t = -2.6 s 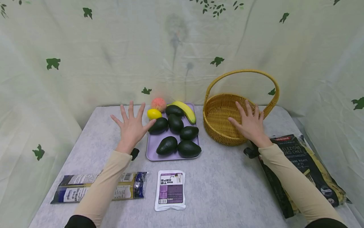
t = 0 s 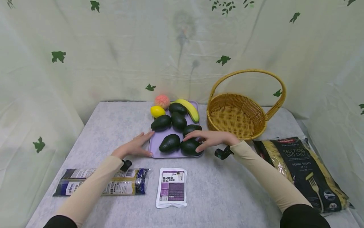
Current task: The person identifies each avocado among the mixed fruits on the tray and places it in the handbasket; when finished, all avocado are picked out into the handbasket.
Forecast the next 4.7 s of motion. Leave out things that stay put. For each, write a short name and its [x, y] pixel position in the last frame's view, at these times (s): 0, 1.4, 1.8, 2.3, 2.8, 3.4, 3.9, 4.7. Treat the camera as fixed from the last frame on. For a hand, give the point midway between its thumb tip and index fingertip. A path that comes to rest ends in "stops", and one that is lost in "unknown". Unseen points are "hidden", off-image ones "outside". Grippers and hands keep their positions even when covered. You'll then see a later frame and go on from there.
dark green avocado: [192, 148] [221, 116] [228, 108] [223, 108] [218, 111] stops
right hand: [185, 145] [217, 112] [224, 102] [218, 104] [215, 107] [219, 105] [211, 112] [171, 138]

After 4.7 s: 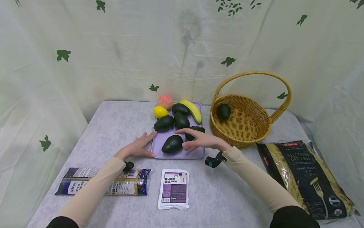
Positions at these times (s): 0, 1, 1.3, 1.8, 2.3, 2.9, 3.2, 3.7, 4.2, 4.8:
dark green avocado: [173, 144] [177, 140] [187, 130] [221, 113] [239, 106] [240, 108] [238, 112] stops
right hand: [174, 139] [168, 137] [180, 126] [217, 109] [234, 102] [233, 104] [231, 108] [234, 104] [227, 108] [197, 123]

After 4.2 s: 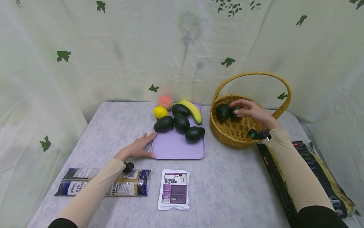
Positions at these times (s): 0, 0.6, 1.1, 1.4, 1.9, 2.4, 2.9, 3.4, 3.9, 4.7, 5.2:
dark green avocado: [195, 134] [195, 134] [195, 134] [194, 135] [197, 130] [226, 117] [243, 112] [252, 112] [250, 116] stops
right hand: [227, 108] [197, 123] [188, 135] [187, 136] [188, 127] [218, 111] [238, 105] [243, 106] [245, 112] [230, 110] [201, 114]

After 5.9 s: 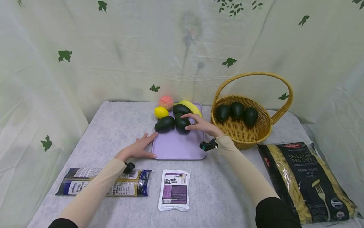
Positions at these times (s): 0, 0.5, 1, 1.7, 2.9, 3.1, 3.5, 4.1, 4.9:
dark green avocado: [183, 124] [183, 125] [194, 121] [224, 114] [224, 127] stops
right hand: [178, 123] [174, 123] [187, 118] [222, 110] [218, 124] [218, 124] [219, 116] [182, 123] [160, 122]

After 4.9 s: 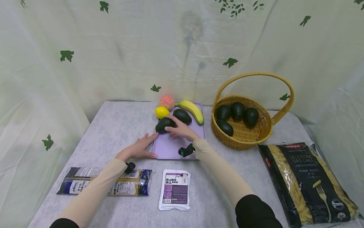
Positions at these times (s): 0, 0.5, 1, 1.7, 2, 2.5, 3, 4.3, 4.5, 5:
dark green avocado: [166, 125] [170, 123] [190, 121] [234, 118] [252, 118] [249, 124] [241, 129] stops
right hand: [161, 122] [165, 120] [188, 115] [233, 110] [249, 111] [244, 118] [235, 123] [208, 116] [194, 116] [175, 113]

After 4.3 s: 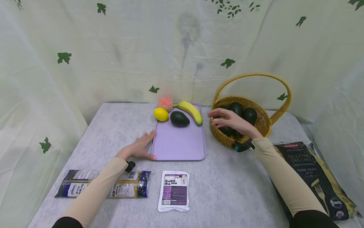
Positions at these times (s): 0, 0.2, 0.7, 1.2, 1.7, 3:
right hand: [206, 117] [192, 117] [173, 114] [168, 118] [170, 115] unknown

